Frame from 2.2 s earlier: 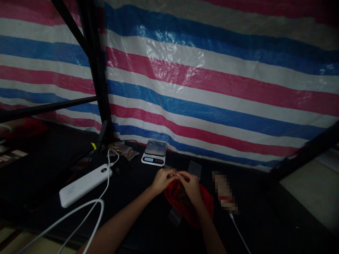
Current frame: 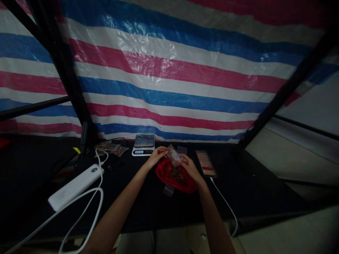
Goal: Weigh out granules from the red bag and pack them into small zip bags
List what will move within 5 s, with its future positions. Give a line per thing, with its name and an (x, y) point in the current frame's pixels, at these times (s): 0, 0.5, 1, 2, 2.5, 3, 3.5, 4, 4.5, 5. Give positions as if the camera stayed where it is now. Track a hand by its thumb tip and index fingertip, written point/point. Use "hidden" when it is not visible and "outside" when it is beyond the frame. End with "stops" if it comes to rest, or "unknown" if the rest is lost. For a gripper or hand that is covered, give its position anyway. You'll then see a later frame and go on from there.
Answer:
small clear zip bag: (174, 155) (178, 161) (178, 165) (179, 165) (180, 165) (180, 165) (180, 163) (181, 162) (181, 161) (180, 155)
left hand: (169, 152)/(169, 151) (176, 158)/(176, 154) (175, 157)/(175, 157) (176, 166)/(176, 164) (175, 167)/(174, 167) (176, 169)/(175, 167) (175, 166)/(174, 166) (175, 167)/(173, 167) (174, 167)/(173, 166) (173, 161)/(173, 162)
right hand: (179, 162)/(177, 156) (189, 167)/(183, 161) (184, 161)/(181, 161) (184, 159)/(182, 159) (186, 159)/(184, 158) (184, 162)/(183, 156) (185, 169)/(184, 166) (186, 171)/(185, 171) (186, 169)/(185, 170) (185, 165)/(184, 163)

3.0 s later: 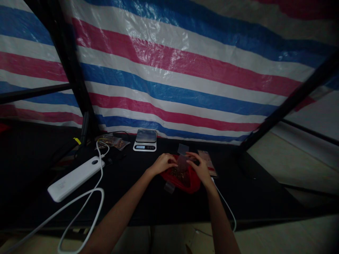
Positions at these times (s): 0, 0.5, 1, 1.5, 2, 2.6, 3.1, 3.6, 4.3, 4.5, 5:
small clear zip bag: (182, 163) (182, 161) (183, 160) (183, 159) (182, 153) (182, 154) (174, 145) (170, 145) (172, 150) stops
left hand: (178, 167)/(177, 165) (177, 164)/(176, 164) (177, 165)/(175, 165) (176, 165)/(175, 164) (175, 159)/(175, 159) (175, 160)/(175, 160) (168, 151)/(168, 152) (167, 152)/(166, 153) (169, 153)/(167, 156) stops
right hand: (187, 161)/(186, 154) (186, 167)/(186, 165) (187, 169)/(186, 169) (188, 167)/(187, 168) (187, 163)/(186, 162) (187, 164)/(186, 165) (180, 154)/(179, 155) (177, 151)/(176, 152) (175, 155)/(174, 155) stops

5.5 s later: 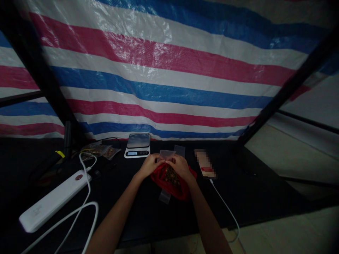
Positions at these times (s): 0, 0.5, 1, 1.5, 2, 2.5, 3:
small clear zip bag: (167, 155) (167, 154) (168, 161) (166, 163) stops
left hand: (165, 161)/(166, 161) (166, 162)/(166, 162) (171, 164)/(174, 160) (171, 163)/(172, 163) (171, 162)/(171, 165) (170, 162)/(170, 166) (169, 162)/(168, 168)
right hand: (167, 162)/(167, 161) (168, 159)/(167, 155) (169, 156)/(164, 153) (166, 158)/(162, 154) stops

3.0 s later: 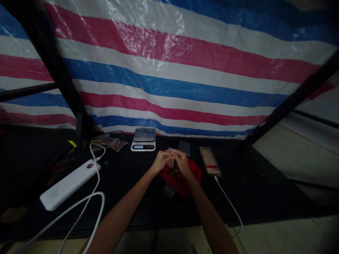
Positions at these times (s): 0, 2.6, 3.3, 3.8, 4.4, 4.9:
small clear zip bag: (171, 157) (183, 148) (186, 145) stops
small clear zip bag: (119, 145) (105, 146) (173, 147) (177, 146) (174, 149) (175, 152)
left hand: (175, 156)/(174, 162) (123, 149)/(122, 149) (170, 149)/(169, 152) (174, 154)/(176, 153) (174, 155)/(174, 161) (170, 152)/(168, 156)
right hand: (172, 152)/(167, 150) (186, 139)/(184, 140) (172, 147)/(168, 147) (175, 149)/(175, 151) (175, 153)/(173, 155) (176, 153)/(175, 155)

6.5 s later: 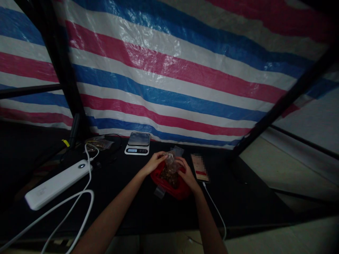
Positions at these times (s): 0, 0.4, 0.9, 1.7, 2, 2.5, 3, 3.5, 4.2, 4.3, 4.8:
left hand: (168, 156)/(170, 155) (170, 159)/(172, 157) (172, 165)/(173, 162) (170, 165)/(170, 164) (170, 164)/(170, 164) (170, 164)/(170, 163) (169, 161)/(169, 162) (169, 162)/(168, 162) stops
right hand: (176, 170)/(176, 159) (174, 168)/(174, 160) (177, 166)/(176, 160) (178, 166)/(178, 158) (178, 165)/(178, 160) (178, 165)/(178, 160) (178, 166)/(178, 161) (179, 166)/(179, 161) (179, 166)/(179, 165) stops

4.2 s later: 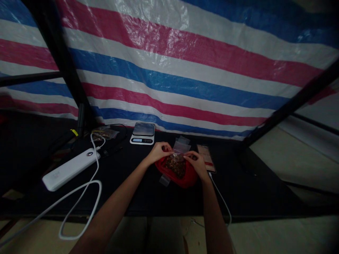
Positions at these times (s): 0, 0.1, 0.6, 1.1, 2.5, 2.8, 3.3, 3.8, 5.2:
small clear zip bag: (181, 148) (181, 150) (180, 149) (181, 149) (181, 146) (181, 145) (180, 143) (179, 143) (170, 138)
left hand: (174, 153)/(172, 151) (175, 154)/(172, 153) (174, 154)/(173, 153) (174, 153)/(172, 153) (173, 151)/(173, 152) (173, 151)/(173, 152) (173, 150)/(173, 150) (173, 151)/(173, 151) (165, 144)/(166, 145)
right hand: (184, 157)/(184, 155) (184, 157)/(184, 156) (184, 156)/(185, 156) (183, 157)/(183, 157) (183, 156)/(183, 158) (183, 155)/(184, 157) (184, 155)/(184, 155) (184, 154)/(183, 155) (175, 147)/(175, 149)

